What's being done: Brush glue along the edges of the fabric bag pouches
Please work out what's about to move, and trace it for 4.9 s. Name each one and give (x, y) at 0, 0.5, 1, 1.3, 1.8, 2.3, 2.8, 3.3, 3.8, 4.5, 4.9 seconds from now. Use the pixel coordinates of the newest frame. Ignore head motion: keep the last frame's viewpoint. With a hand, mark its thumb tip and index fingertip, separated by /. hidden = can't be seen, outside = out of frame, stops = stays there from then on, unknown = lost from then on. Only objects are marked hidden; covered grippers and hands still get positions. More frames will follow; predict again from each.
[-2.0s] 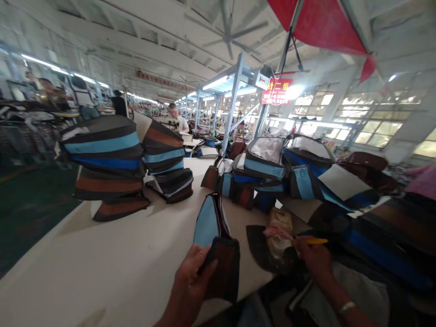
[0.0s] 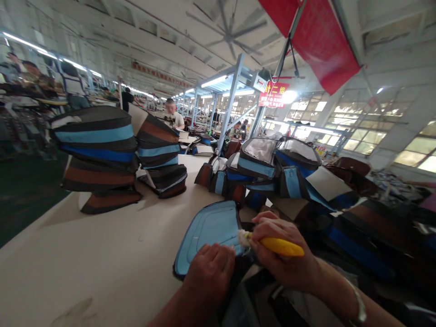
yellow-handled glue brush: (270, 243) (287, 237) (241, 247) (236, 221) (204, 212) (222, 197) (259, 233) (250, 239) (200, 231) (221, 243) (234, 230)
fabric pouch with brown and royal blue ends: (213, 245) (195, 243) (185, 243) (189, 257) (191, 261) (186, 260) (157, 259) (156, 250) (159, 267) (157, 269) (154, 269)
left hand: (231, 259)/(236, 252) (165, 240)/(159, 236) (160, 258)/(159, 241) (166, 246)/(169, 231) (169, 247)/(172, 233) (155, 246)/(159, 233) (105, 237)/(102, 231) (182, 267)/(178, 252) (164, 279)/(164, 254) (152, 275)/(158, 248) (155, 279)/(161, 254)
right hand: (254, 242)/(254, 248) (271, 234)/(271, 231) (233, 240)/(235, 238) (226, 217)/(229, 219) (196, 203)/(197, 211) (211, 192)/(211, 199) (251, 227)/(254, 226) (239, 232)/(243, 234) (189, 228)/(191, 232) (203, 240)/(198, 242) (216, 226)/(214, 226)

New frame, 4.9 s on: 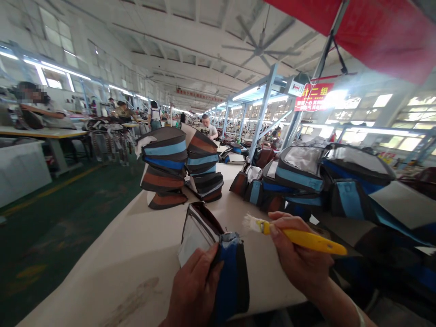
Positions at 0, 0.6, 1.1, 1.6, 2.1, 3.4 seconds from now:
yellow-handled glue brush: (293, 236) (273, 247) (247, 255) (287, 232) (240, 269) (239, 231)
fabric pouch with brown and royal blue ends: (213, 259) (210, 262) (208, 263) (221, 270) (216, 266) (218, 273)
left hand: (219, 266)/(221, 247) (234, 283)/(237, 274) (240, 289)/(243, 289) (207, 268)/(214, 259) (201, 264)/(196, 250) (194, 256)/(201, 253)
right hand: (273, 230)/(272, 229) (255, 250)/(255, 258) (242, 260)/(244, 265) (283, 225)/(283, 231) (245, 249)/(244, 259) (224, 224)/(223, 228)

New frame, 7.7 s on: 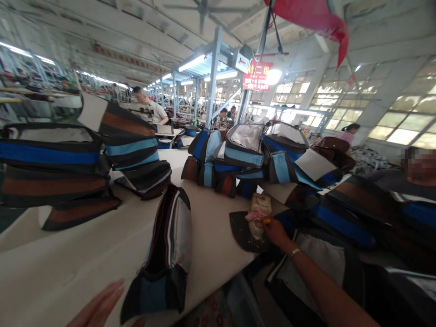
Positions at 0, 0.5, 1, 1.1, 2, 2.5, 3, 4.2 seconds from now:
yellow-handled glue brush: hidden (271, 235) (278, 222) (275, 212) (224, 264) (248, 246) (227, 250) (167, 266)
fabric pouch with light blue and brown ends: (166, 253) (168, 252) (179, 246) (183, 246) (193, 251) (191, 249) (195, 249) (182, 253)

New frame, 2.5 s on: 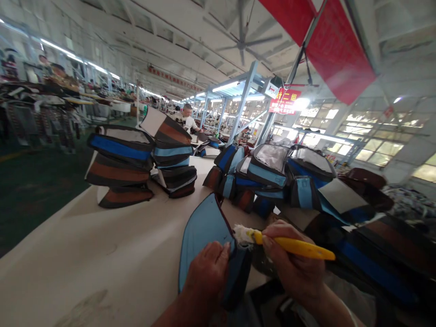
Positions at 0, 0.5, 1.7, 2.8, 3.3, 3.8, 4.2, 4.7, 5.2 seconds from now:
yellow-handled glue brush: (283, 243) (263, 245) (208, 249) (266, 228) (262, 241) (293, 251) (229, 232) (224, 245) (245, 265)
fabric pouch with light blue and brown ends: (211, 250) (214, 250) (202, 252) (177, 250) (178, 251) (180, 252) stops
left hand: (226, 258)/(232, 246) (230, 265)/(238, 254) (172, 270)/(172, 252) (151, 218)/(153, 213) unknown
right hand: (266, 239)/(265, 240) (256, 248)/(256, 252) (221, 234)/(219, 245) (268, 219)/(264, 223) (276, 233)/(271, 240) (294, 244)/(294, 246) (230, 223)/(228, 230) (218, 242)/(214, 245) (231, 252)/(227, 252)

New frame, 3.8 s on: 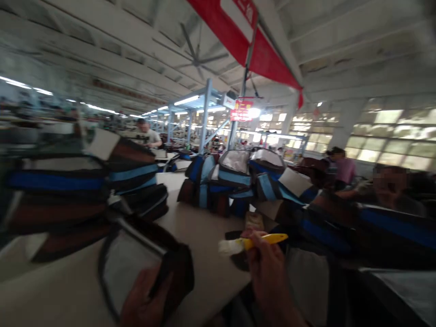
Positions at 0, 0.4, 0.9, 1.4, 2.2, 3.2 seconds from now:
yellow-handled glue brush: (253, 243) (193, 244) (188, 259) (209, 271) (202, 256) (183, 303)
fabric pouch with light blue and brown ends: (143, 293) (143, 296) (143, 294) (143, 293) (145, 297) (141, 316)
right hand: (252, 237)/(255, 238) (192, 236)/(193, 244) (183, 258)/(178, 263) (197, 263)/(191, 265) (191, 262)/(191, 269) (186, 279)/(186, 289)

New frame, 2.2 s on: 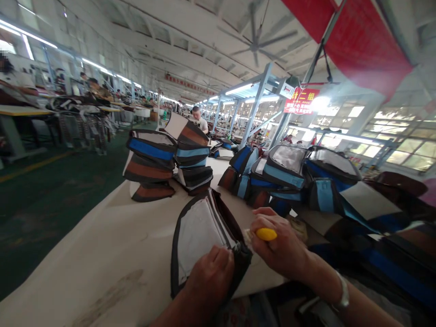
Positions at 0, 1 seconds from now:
yellow-handled glue brush: (262, 234) (243, 264)
fabric pouch with light blue and brown ends: (206, 245) (209, 257)
left hand: (228, 261)/(234, 259) (189, 245)/(192, 243)
right hand: (250, 235)/(251, 241) (244, 246)/(245, 255)

